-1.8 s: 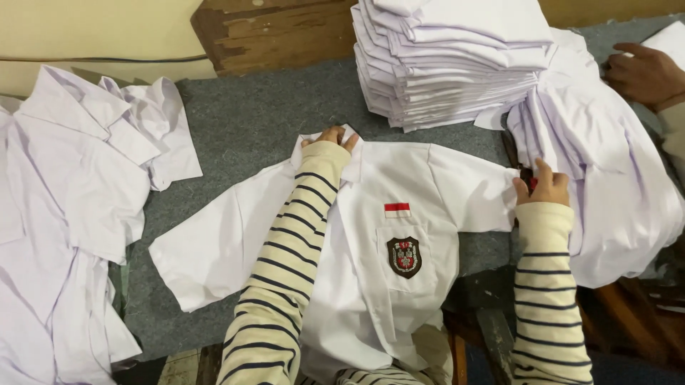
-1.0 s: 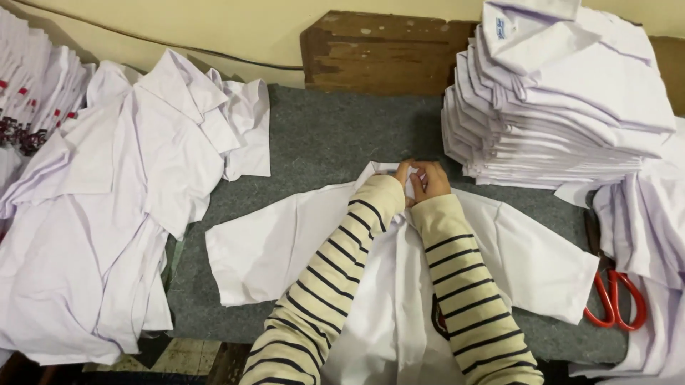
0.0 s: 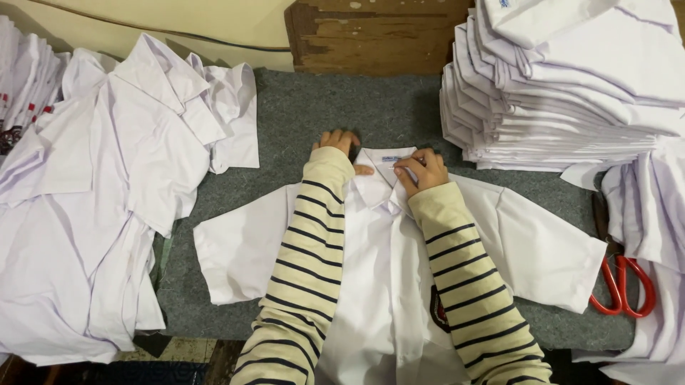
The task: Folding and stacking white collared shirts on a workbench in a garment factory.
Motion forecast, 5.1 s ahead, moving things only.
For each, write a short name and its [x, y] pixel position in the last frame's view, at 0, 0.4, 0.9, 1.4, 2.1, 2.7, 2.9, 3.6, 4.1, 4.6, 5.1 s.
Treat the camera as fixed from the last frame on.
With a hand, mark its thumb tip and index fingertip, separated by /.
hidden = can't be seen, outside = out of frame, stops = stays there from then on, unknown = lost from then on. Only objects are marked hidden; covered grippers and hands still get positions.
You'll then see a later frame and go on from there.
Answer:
left hand: [372, 173]/[358, 149] [351, 179]/[346, 170] [354, 173]/[355, 163] [354, 171]/[355, 165] [350, 167]/[356, 160] [364, 155]/[357, 156] [367, 162]/[357, 160] [372, 158]/[371, 156] [370, 153]/[364, 153] [361, 153]/[361, 152] [362, 156]/[358, 154]
right hand: [397, 169]/[399, 165] [397, 169]/[400, 165] [399, 169]/[401, 166] [400, 169]/[402, 165] [401, 167]/[403, 165] [406, 165]/[406, 163] [414, 162]/[414, 153] [410, 172]/[399, 157] [411, 171]/[411, 147] [412, 168]/[416, 160] [410, 169]/[412, 158]

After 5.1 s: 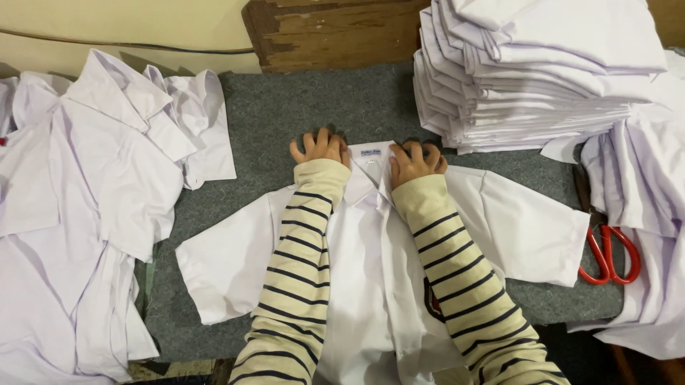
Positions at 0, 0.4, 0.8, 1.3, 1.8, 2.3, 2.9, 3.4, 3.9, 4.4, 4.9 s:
left hand: [342, 151]/[337, 150] [378, 170]/[379, 155] [375, 165]/[376, 147] [380, 160]/[365, 166] [375, 189]/[365, 186] [377, 189]/[365, 188] [377, 191]/[361, 189] [375, 197]/[364, 194] stops
right hand: [392, 160]/[393, 148] [395, 160]/[388, 149] [398, 165]/[388, 147] [397, 158]/[394, 152] [407, 150]/[408, 145] [391, 334]/[406, 338] [413, 364]/[418, 376] [428, 231]/[428, 214] [412, 198]/[411, 170] [415, 194]/[412, 165] [421, 181]/[423, 155]

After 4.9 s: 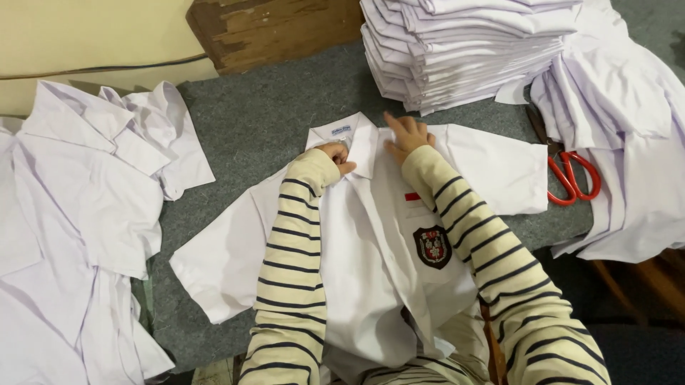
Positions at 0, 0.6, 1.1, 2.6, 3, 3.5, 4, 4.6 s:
left hand: [353, 168]/[342, 168] [363, 148]/[357, 154] [356, 170]/[354, 157] [352, 168]/[347, 165] stops
right hand: [391, 148]/[387, 123] [350, 198]/[363, 167] [370, 161]/[377, 163] [355, 162]/[365, 178] [357, 162]/[365, 181] [349, 163]/[361, 180] [352, 170]/[363, 180] [354, 173]/[369, 176]

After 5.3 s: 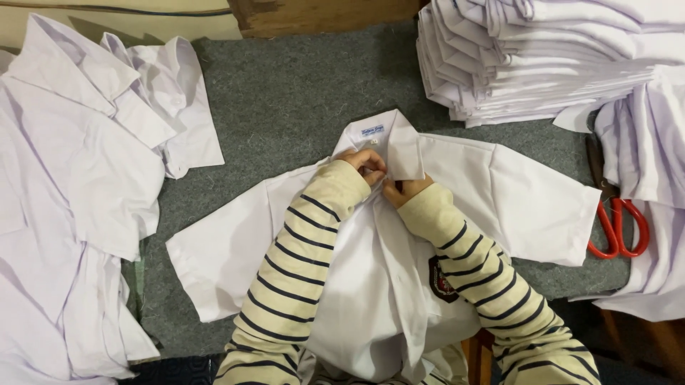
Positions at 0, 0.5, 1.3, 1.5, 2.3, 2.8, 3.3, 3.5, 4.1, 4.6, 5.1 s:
left hand: [380, 176]/[379, 170] [381, 175]/[380, 169] [378, 178]/[376, 172] [379, 178]/[377, 170] [379, 174]/[379, 166] [378, 171]/[377, 163] [377, 173]/[375, 165] [378, 171]/[377, 163] [380, 172]/[378, 164] [383, 196]/[382, 166] [384, 189]/[375, 161]

